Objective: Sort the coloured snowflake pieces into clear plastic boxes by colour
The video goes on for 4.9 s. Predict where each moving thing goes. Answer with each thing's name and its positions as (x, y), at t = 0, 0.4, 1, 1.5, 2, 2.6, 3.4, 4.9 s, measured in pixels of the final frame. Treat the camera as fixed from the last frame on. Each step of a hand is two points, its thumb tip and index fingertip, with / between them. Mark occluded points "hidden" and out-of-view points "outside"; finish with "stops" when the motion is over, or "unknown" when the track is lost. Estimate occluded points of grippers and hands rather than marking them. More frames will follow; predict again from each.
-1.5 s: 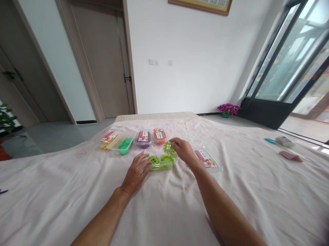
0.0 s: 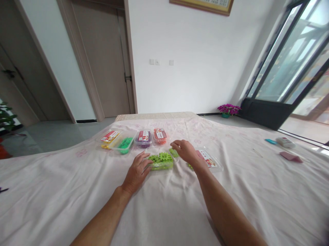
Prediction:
lime green snowflake piece: hidden (184, 152) (184, 149) (163, 151) (161, 158) (161, 158) hidden hidden
lime green snowflake piece: hidden hidden hidden hidden hidden (183, 152) (168, 153) (166, 156)
left hand: (151, 166)/(153, 163) (151, 166)/(153, 164) (151, 166)/(153, 164) (151, 166)/(151, 154) (151, 166)/(153, 163) stops
right hand: (173, 144)/(172, 148) (188, 155)/(187, 147) (186, 153)/(186, 145) (165, 157)/(161, 147) (165, 152)/(161, 150) (185, 157)/(183, 148) (168, 156)/(164, 148) (191, 157)/(191, 156)

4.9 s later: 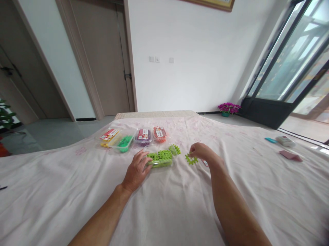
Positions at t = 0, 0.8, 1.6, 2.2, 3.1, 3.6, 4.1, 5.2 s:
lime green snowflake piece: (191, 159) (155, 155) (155, 154) hidden hidden hidden hidden hidden
lime green snowflake piece: (176, 150) (176, 150) (176, 150) (175, 149) (159, 151) (161, 150) (161, 150) hidden
lime green snowflake piece: (173, 150) (173, 150) (173, 150) (173, 150) (173, 150) (173, 150) (176, 150) (166, 153)
left hand: (151, 165)/(153, 161) (150, 165)/(152, 153) (151, 164)/(152, 158) (150, 162)/(149, 157) (150, 162)/(149, 158) (149, 161)/(149, 158) (149, 162)/(148, 157) (148, 161)/(146, 149)
right hand: (191, 156)/(191, 155) (162, 151)/(159, 147) (181, 143)/(178, 139) (176, 153)/(174, 145) (162, 151)/(159, 152) (174, 143)/(171, 143) (176, 152)/(177, 148) (184, 146)/(185, 140)

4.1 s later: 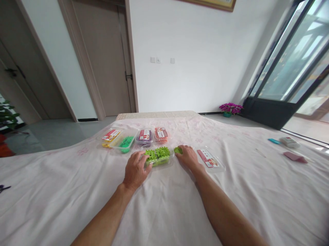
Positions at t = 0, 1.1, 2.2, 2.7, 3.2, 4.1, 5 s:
clear box for lime green pieces: (158, 157) (157, 158) (163, 161) (163, 163) (165, 164) stops
clear lid with red and white label: (209, 159) (209, 159) (188, 151) (173, 158) (165, 156) (166, 156) (167, 156)
lime green snowflake piece: (178, 150) (169, 154) (169, 154) hidden hidden hidden hidden
left hand: (150, 162)/(150, 158) (149, 162)/(147, 150) (152, 166)/(151, 153) (146, 160)/(149, 151) (150, 158)/(148, 153) (154, 161)/(156, 163) (153, 160)/(153, 158)
right hand: (178, 153)/(178, 149) (186, 147)/(187, 141) (193, 142)/(190, 138) (172, 147)/(170, 145) (165, 144)/(163, 143) (175, 145)/(172, 149) (175, 146)/(174, 149)

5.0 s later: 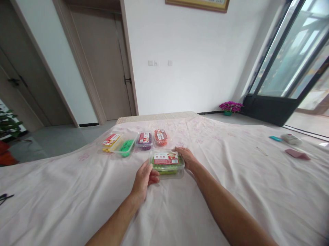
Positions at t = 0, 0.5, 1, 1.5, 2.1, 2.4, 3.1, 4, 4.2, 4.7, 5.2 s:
clear box for lime green pieces: (167, 165) (181, 147) (190, 142) (190, 142) (190, 142) (190, 142) (190, 142) (192, 139) (199, 139) (210, 141) (213, 140)
clear lid with red and white label: (167, 159) (184, 142) (191, 137) (191, 137) (191, 137) (191, 137) (191, 137) (193, 133) (199, 134) (210, 135) (213, 136)
left hand: (152, 164)/(152, 161) (156, 168)/(155, 161) (158, 171)/(163, 169) (165, 177)/(164, 166) (161, 187)/(161, 171) (154, 181)/(152, 166) (146, 170)/(141, 161) (144, 167)/(140, 159) stops
right hand: (174, 148)/(173, 151) (193, 142)/(193, 144) (205, 143)/(203, 144) (193, 157)/(193, 150) (201, 162)/(206, 157) (207, 160)/(213, 155) (214, 152)/(218, 149) (191, 142)/(188, 136) (201, 142)/(196, 137) (212, 146)/(205, 136) (167, 144)/(165, 141)

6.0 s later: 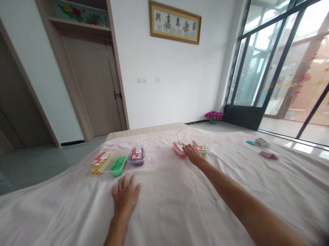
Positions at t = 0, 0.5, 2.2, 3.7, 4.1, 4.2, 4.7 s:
clear box for lime green pieces: (201, 150) (200, 149) (194, 146) (180, 158) stops
clear lid with red and white label: (200, 146) (200, 145) (194, 143) (179, 152) stops
clear box of orange pieces: (180, 149) (183, 148) (178, 148) (163, 160) stops
right hand: (187, 152)/(182, 150) (200, 149)/(203, 146) (189, 151)/(182, 148) (178, 150)/(178, 144) (177, 152)/(176, 149) (172, 150)/(171, 148) (141, 158)/(140, 157)

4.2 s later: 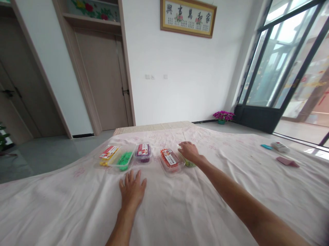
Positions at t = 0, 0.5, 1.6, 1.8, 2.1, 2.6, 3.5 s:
clear box of purple pieces: (143, 152) (143, 150) (173, 140) (175, 140) stops
clear box of emerald green pieces: (124, 160) (124, 160) (124, 160) (124, 160) (124, 160) (123, 159) (164, 144)
right hand: (179, 149)/(178, 147) (147, 155)/(146, 154) (181, 139)/(179, 140) (186, 140)/(182, 141) (177, 140)/(174, 140) (124, 168)/(125, 163) (171, 140)/(169, 141)

